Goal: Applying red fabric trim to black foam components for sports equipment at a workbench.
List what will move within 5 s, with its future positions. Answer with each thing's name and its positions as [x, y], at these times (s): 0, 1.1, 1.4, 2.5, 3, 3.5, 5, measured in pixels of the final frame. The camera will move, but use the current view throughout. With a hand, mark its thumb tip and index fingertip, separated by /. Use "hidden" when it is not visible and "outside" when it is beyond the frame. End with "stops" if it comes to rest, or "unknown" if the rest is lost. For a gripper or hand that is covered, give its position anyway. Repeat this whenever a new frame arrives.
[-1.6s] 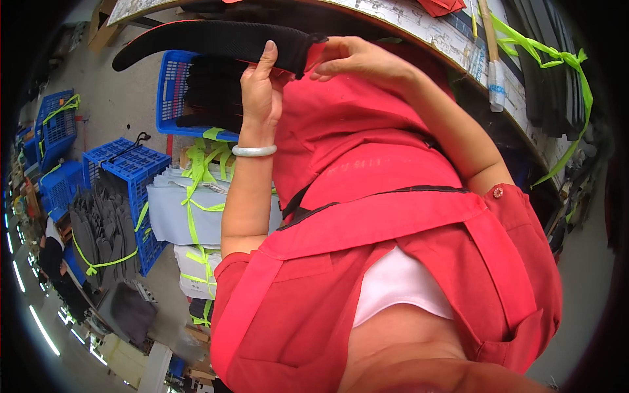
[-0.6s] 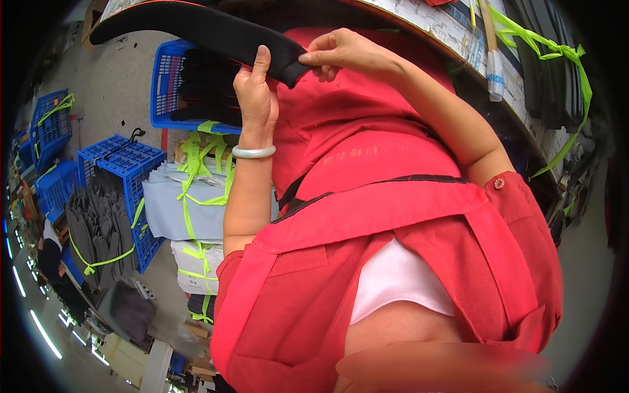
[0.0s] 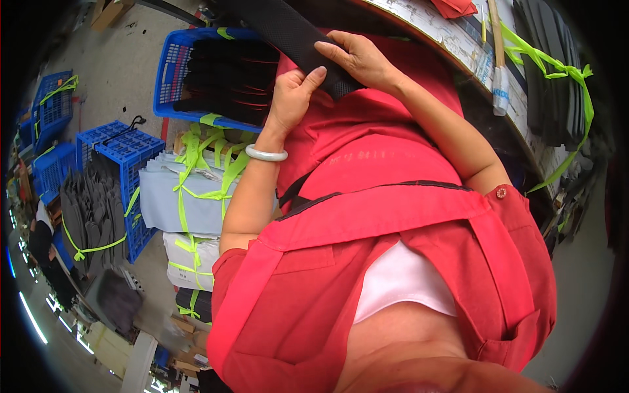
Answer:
black padded strap with red backing: [275, 22] [257, 65] [256, 60] [294, 136] [303, 134] [322, 115] [330, 115]
yellow-handled awl: [484, 29] [484, 29] [484, 29] [484, 29] hidden hidden [402, 59]
left hand: [318, 69]/[327, 78] [226, 45]/[222, 42] [224, 36]/[221, 34] [325, 70]/[323, 73] [341, 77]/[337, 79] [349, 58]/[356, 60] [347, 58]/[350, 55]
right hand: [319, 47]/[325, 50] [327, 84]/[336, 82] [328, 79]/[339, 80] [299, 33]/[307, 47] [331, 34]/[333, 56] [477, 35]/[477, 35] [374, 74]/[367, 73]

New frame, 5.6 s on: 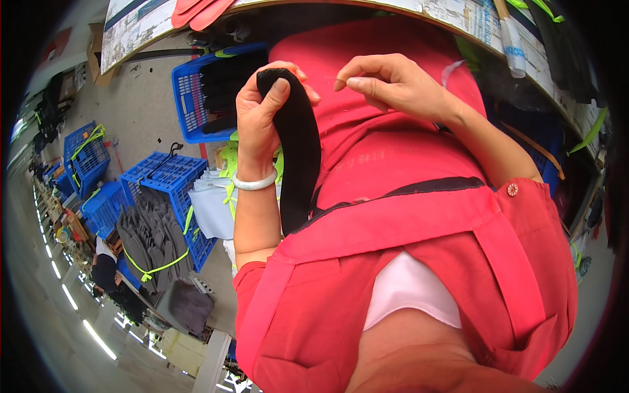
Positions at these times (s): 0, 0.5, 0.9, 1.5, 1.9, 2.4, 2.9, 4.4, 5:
black padded strap with red backing: [301, 149] [305, 153] [303, 155] [301, 152] [308, 154] [313, 147] [322, 148] [318, 153] [314, 150]
yellow-handled awl: [352, 84] [334, 86] [332, 90] [339, 106] [336, 97] [347, 108] [354, 103] [365, 109] [358, 89]
left hand: [288, 80]/[297, 71] [305, 87]/[310, 79] [297, 88]/[306, 74] [323, 113]/[326, 102] [319, 102]/[325, 94] [338, 120]/[341, 108] [343, 113]/[349, 106] [342, 118]/[348, 107] [338, 109]/[342, 95]
right hand: [350, 83]/[340, 91] [335, 90]/[327, 92] [339, 88]/[337, 99] [348, 106]/[344, 102] [344, 96]/[342, 109] [358, 107]/[357, 104] [362, 104]/[367, 111] [372, 112]/[373, 114] [368, 87]/[365, 88]

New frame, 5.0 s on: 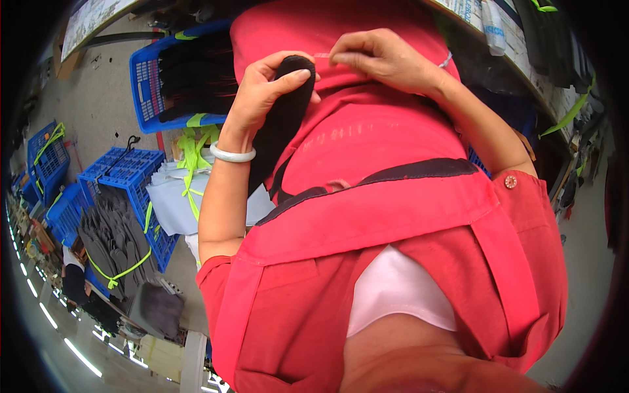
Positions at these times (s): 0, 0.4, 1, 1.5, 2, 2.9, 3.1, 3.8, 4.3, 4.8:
black padded strap with red backing: [279, 123] [275, 116] [183, 69] [177, 55] [182, 99] [176, 69] [163, 71] [174, 90] [174, 86] [188, 77]
yellow-handled awl: [330, 56] outside stops
left hand: [307, 77]/[312, 63] [307, 55]/[299, 24] [182, 53]/[191, 46] [246, 86]/[250, 79] [155, 91]/[167, 74] [255, 71]/[257, 55] [235, 65]/[238, 52] [203, 59]/[216, 44] [202, 58]/[217, 43] [222, 48]/[236, 34]
right hand: [342, 54]/[338, 57] outside [232, 91]/[238, 92] [241, 73]/[247, 77] [265, 97]/[272, 95] [236, 60]/[253, 52] [241, 60]/[252, 54] [242, 46]/[241, 43] [241, 37]/[236, 35] [258, 26]/[247, 23]

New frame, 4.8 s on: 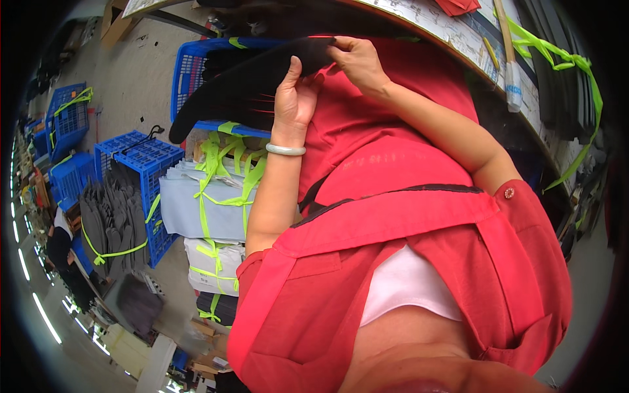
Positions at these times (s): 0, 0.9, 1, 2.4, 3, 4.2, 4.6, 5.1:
black padded strap with red backing: [251, 77] [268, 82] [266, 83] [255, 67] [248, 23] [386, 94] [405, 88] [252, 35]
left hand: [289, 60]/[302, 53] [194, 101]/[207, 89] [192, 104]/[204, 93] [323, 101]/[328, 100] outside [297, 53]/[287, 45] [293, 66]/[299, 63] [253, 90]/[252, 87]
right hand: [324, 51]/[315, 45] [355, 76]/[342, 73] [352, 77]/[340, 75] [324, 66]/[327, 59] outside [312, 47]/[318, 46] [313, 61]/[320, 60] [285, 81]/[295, 76]

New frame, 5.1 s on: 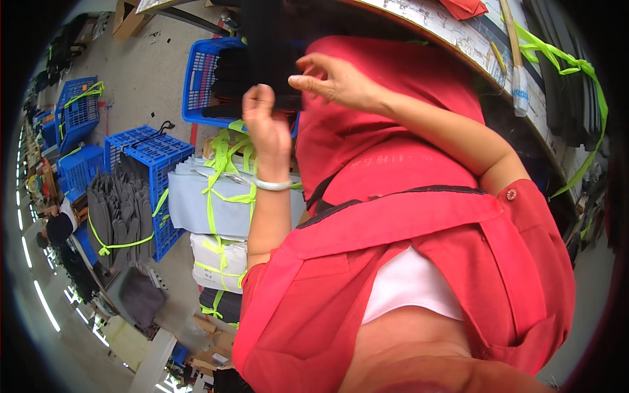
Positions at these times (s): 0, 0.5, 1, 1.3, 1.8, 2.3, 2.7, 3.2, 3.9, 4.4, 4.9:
black padded strap with red backing: [263, 34] [254, 80] [268, 106] [271, 99] [246, 85] hidden hidden hidden hidden hidden hidden
red fabric sleeve: outside outside outside outside outside outside outside outside [370, 49] [366, 47] [363, 50]
wooden stick with white wrapped end: [516, 51] [516, 51] [516, 51] [516, 51] [516, 51] [516, 51] [516, 51] [516, 51] [521, 43] [517, 66] [517, 66]
left hand: [264, 88]/[262, 85] [284, 83]/[288, 78] [236, 81]/[239, 83] [239, 84]/[248, 81] [283, 103]/[287, 103] [165, 314]/[187, 303] [273, 388]/[263, 370] [363, 384]/[323, 356] outside stops
right hand: [296, 80]/[305, 75] [313, 102]/[319, 102] [327, 133]/[335, 125] [314, 114]/[322, 111] [309, 74]/[306, 76] [297, 86]/[293, 88] [369, 28]/[362, 21] outside [527, 98]/[532, 92] unknown

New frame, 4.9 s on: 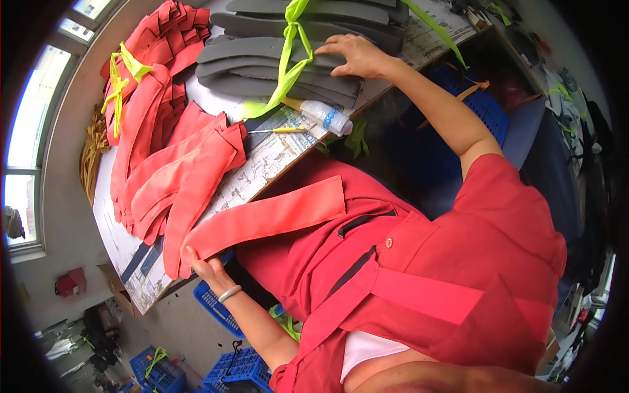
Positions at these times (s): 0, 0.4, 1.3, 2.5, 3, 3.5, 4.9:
red fabric sleeve: [263, 215] [265, 217] [243, 211] [258, 260] [257, 268] [258, 270] [240, 247]
gray foam strip: hidden [395, 22] [273, 224] [266, 275] [270, 277] [272, 277] [293, 268]
bundle of gray foam strips tied with green ribbon: [295, 51] [292, 69] stops
left hand: [186, 246]/[191, 235] [184, 249]/[190, 237] [198, 261]/[189, 259] [192, 304]/[191, 290] [201, 315]/[198, 292] [213, 310]/[211, 291] [245, 295]/[248, 287]
right hand: [338, 69]/[318, 50] [474, 53]/[447, 19] [269, 234]/[247, 218] [206, 295]/[204, 280] [209, 299]/[208, 283] [215, 302]/[217, 290] [253, 301]/[255, 290]

